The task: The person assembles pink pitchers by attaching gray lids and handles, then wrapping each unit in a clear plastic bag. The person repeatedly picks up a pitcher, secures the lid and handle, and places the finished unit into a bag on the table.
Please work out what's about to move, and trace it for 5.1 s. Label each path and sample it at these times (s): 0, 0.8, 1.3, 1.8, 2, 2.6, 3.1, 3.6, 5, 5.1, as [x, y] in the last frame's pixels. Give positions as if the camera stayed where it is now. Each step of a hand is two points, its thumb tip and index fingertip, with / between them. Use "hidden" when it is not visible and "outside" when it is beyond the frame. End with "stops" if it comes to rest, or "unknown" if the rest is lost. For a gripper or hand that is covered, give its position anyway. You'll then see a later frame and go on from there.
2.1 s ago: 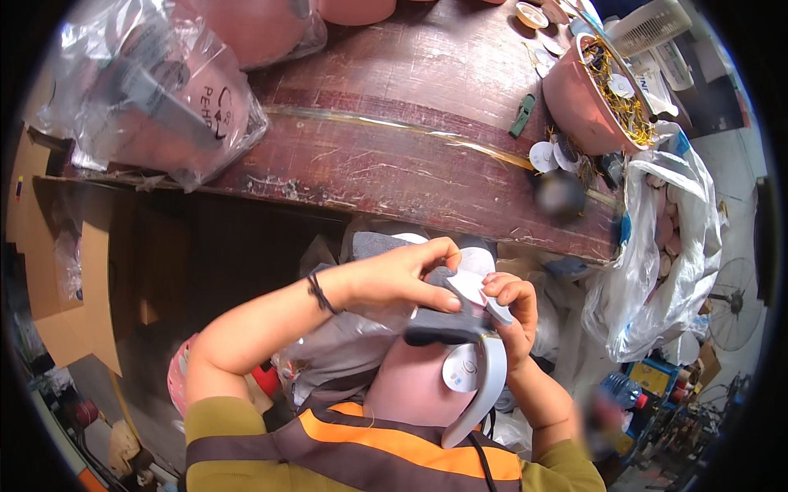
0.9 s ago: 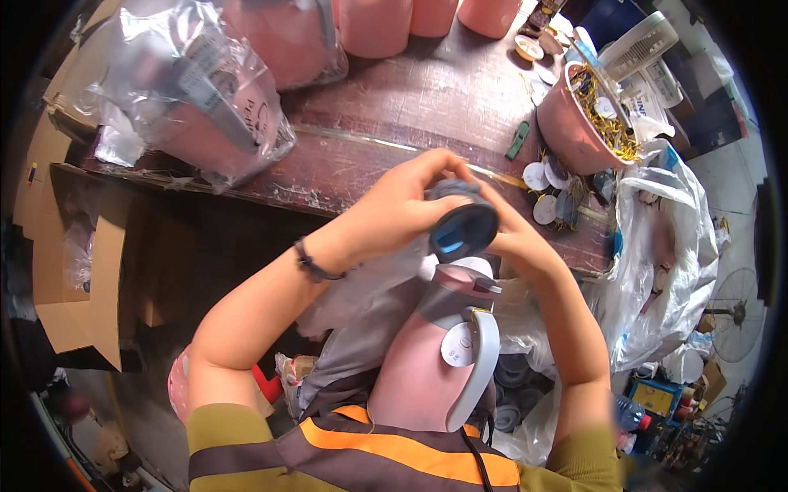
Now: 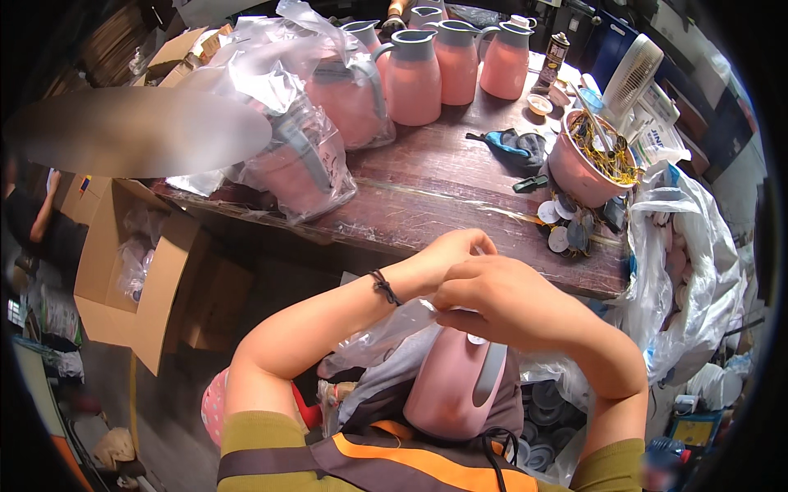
pink pitcher with gray handle: [456, 379] [456, 379] [456, 379] [456, 379] [456, 379] [456, 379] [450, 360] [450, 375] [449, 379] [439, 374]
clear plastic bag: [382, 335] [383, 253] [492, 271] [434, 259] [437, 252] [444, 296] [447, 251] [432, 258] [459, 363] [449, 356]
left hand: [486, 265]/[489, 260] [467, 293]/[448, 261] [430, 259]/[444, 268] [422, 274]/[420, 268] [431, 297]/[435, 276] [415, 361]/[418, 349] [426, 303]/[429, 294] [422, 297]/[422, 286] [469, 341]/[457, 326] [465, 337]/[441, 307]
right hand: [447, 328]/[443, 300] [466, 267]/[462, 276] [581, 205]/[568, 214] [490, 284]/[493, 283] [511, 317]/[505, 321] [458, 411]/[467, 406] [495, 336]/[494, 339] [479, 339]/[474, 328] [482, 366]/[467, 349] [431, 389]/[432, 360]

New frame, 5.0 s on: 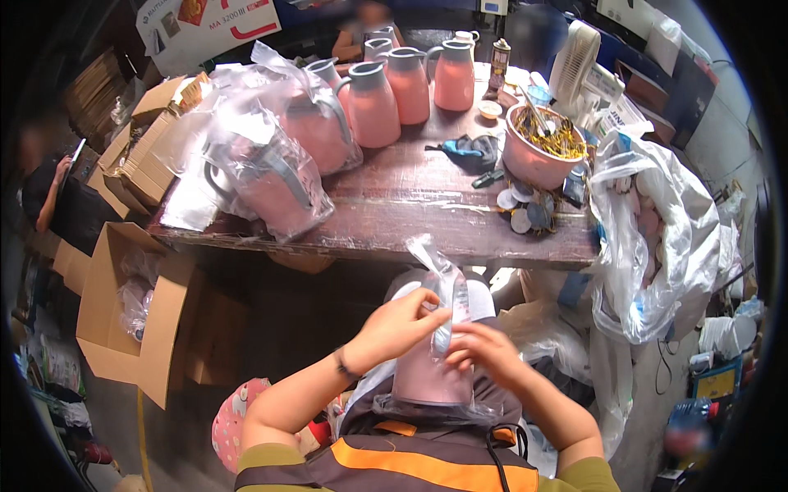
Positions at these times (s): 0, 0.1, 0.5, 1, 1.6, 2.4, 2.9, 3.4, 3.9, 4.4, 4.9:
pink pitcher with gray handle: [436, 357] [426, 354] [331, 341] [213, 269] [200, 204] [203, 190] stops
clear plastic bag: [436, 332] [427, 329] [309, 330] [200, 268] [194, 192] [200, 184] stops
pink pitcher with gray handle: [372, 108] [372, 108] [372, 108] [372, 108] [372, 108] [372, 108] [372, 108] [372, 108] [372, 108] [372, 108] [416, 140]
left hand: [444, 315]/[433, 307] [443, 316]/[418, 294] [280, 318]/[295, 322] [168, 271]/[178, 271] [221, 227]/[215, 220] [228, 226]/[216, 223] [267, 291]/[265, 287] [395, 313]/[400, 304] [410, 253]/[415, 247] [378, 226]/[378, 220] [378, 221]/[378, 218]
right hand: [464, 341]/[449, 330] [421, 369]/[418, 345] [434, 371]/[423, 366] [427, 355]/[419, 354] [333, 262]/[344, 219] [309, 214]/[320, 179] [241, 432]/[252, 441] outside/[233, 489] [487, 277]/[486, 267] [380, 117]/[372, 97] [443, 139]/[450, 128]

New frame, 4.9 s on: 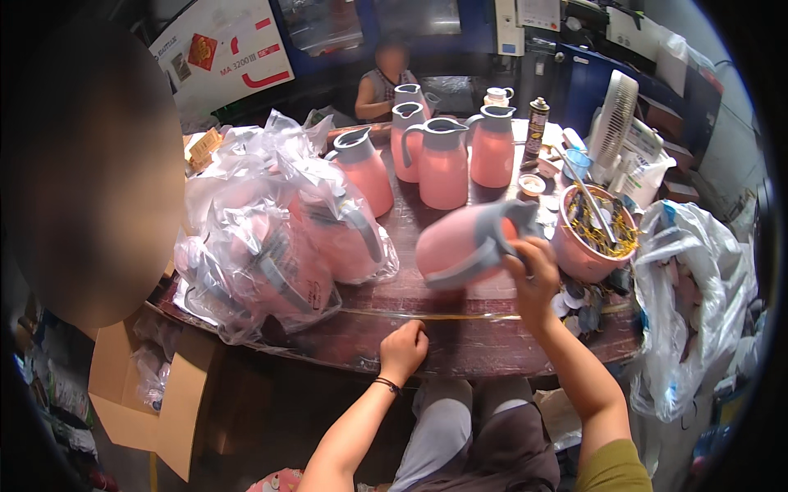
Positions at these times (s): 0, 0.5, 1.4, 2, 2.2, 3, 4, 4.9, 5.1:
blue and gray cloth: [518, 244] [518, 244] [518, 244] [518, 244] [518, 244] [518, 244] [518, 244] [507, 425] [481, 449]
pink pitcher with gray handle: [468, 246] [480, 471] [475, 446] [475, 408] [493, 424] [485, 410] [457, 470] [445, 465] outside
round gray base cap: hidden hidden hidden [582, 446] [574, 413] [560, 408] outside outside outside
left hand: [421, 331]/[421, 327] [500, 465]/[520, 438] [446, 424]/[439, 412] [420, 400]/[435, 397] [428, 414]/[446, 410] [442, 427]/[435, 412] [449, 442]/[443, 432] [438, 406]/[435, 415] [461, 435]/[458, 443]
right hand: [506, 259]/[514, 246] [525, 451]/[528, 434] [568, 445]/[577, 436] [589, 456]/[585, 450] [570, 451]/[582, 430] [563, 416]/[555, 401] [582, 335]/[581, 325] [522, 446]/[526, 429] [489, 483]/[483, 472]

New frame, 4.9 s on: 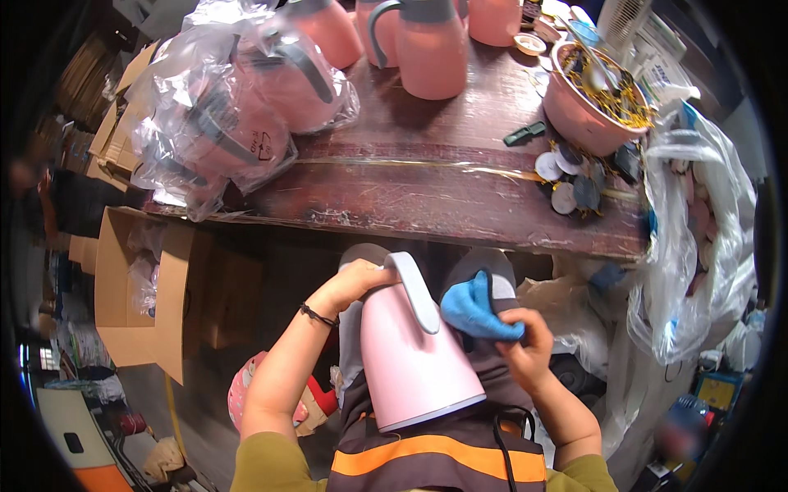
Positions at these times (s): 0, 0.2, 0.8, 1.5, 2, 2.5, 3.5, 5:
blue and gray cloth: [478, 307] [441, 335] [420, 341] [496, 98] stops
pink pitcher with gray handle: [412, 351] [424, 392] [420, 399] [455, 327] [480, 319] [468, 328] [417, 363] [442, 335]
round gray base cap: [433, 413] [429, 440] [421, 441] hidden hidden hidden hidden hidden
pink and gray lid: hidden hidden hidden hidden hidden [691, 255] [480, 368] [458, 252]
left hand: [399, 273]/[399, 286] [427, 314]/[426, 325] [420, 334]/[424, 340] [399, 325]/[403, 303] [438, 345]/[428, 289] [456, 327]/[438, 293] [424, 358]/[431, 342] [434, 332]/[439, 325]
right hand: [492, 340]/[498, 317] [445, 382]/[434, 365] [411, 358]/[409, 343] [661, 217]/[671, 207] [685, 257]/[690, 247] [682, 257]/[702, 258] [478, 392]/[459, 357] [557, 166]/[559, 151]

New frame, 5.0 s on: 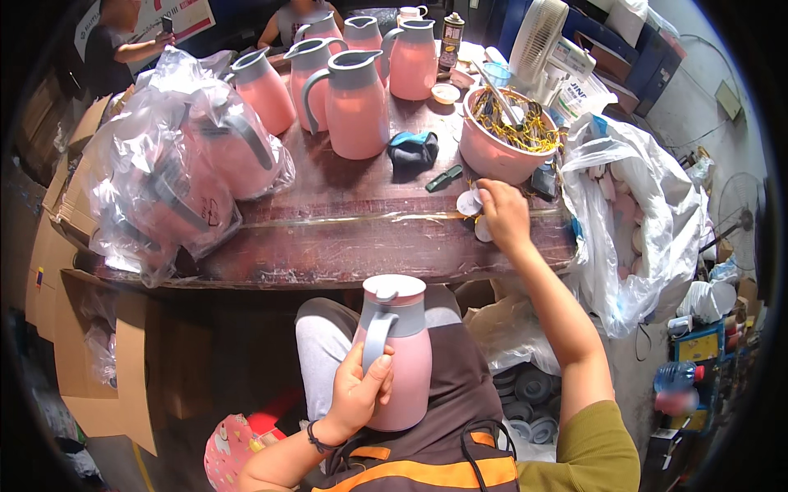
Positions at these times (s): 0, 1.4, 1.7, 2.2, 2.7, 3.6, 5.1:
pink pitcher with gray handle: [394, 359] [386, 367] [386, 367] [393, 368] [392, 402] [223, 192] [221, 171]
pink pitcher with gray handle: [357, 109] [357, 109] [357, 109] [357, 109] [357, 109] [356, 115] [419, 367]
pink and gray lid: [394, 288] [382, 287] [382, 287] [380, 292] [369, 335] [189, 154] [185, 129]
round tag with gold string: [473, 200] [432, 325] [400, 330] [329, 298] [375, 349] hidden hidden
left hand: [387, 361]/[391, 355] [333, 335]/[346, 333] [385, 349]/[382, 306] [336, 302]/[336, 288] [381, 344]/[379, 329] [272, 249]/[262, 225] [404, 353]/[403, 332]
right hand: [475, 200]/[475, 187] [439, 326]/[431, 322] [416, 323]/[419, 309] [403, 361]/[393, 343] [424, 358]/[425, 339] [330, 101]/[338, 72] [480, 355]/[482, 351]

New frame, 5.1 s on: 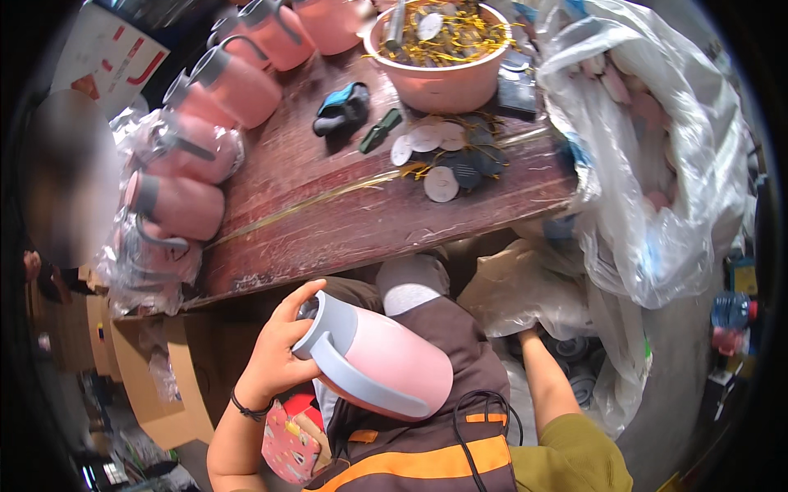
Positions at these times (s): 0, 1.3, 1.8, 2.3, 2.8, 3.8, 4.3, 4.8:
pink pitcher with gray handle: [376, 359] [349, 332] [321, 320] [333, 332] [338, 291] [367, 370] [352, 377] [358, 364]
round gray base cap: hidden [394, 315] [409, 286] [383, 324] [433, 305] hidden hidden hidden
pink and gray lid: hidden hidden hidden hidden hidden [392, 316] [380, 380] [404, 341]
left hand: [327, 357]/[330, 333] [285, 339]/[313, 314] [252, 375]/[241, 322] [265, 343]/[291, 323] [258, 328]/[235, 297] [351, 372]/[343, 356] [345, 388]/[349, 367] [384, 388]/[381, 363]
right hand: [506, 306]/[510, 300] [403, 378]/[408, 339] [430, 319]/[413, 296] [389, 376]/[391, 352] [437, 335]/[438, 304] [392, 347]/[416, 301] [390, 414]/[353, 390] [391, 369]/[387, 308]

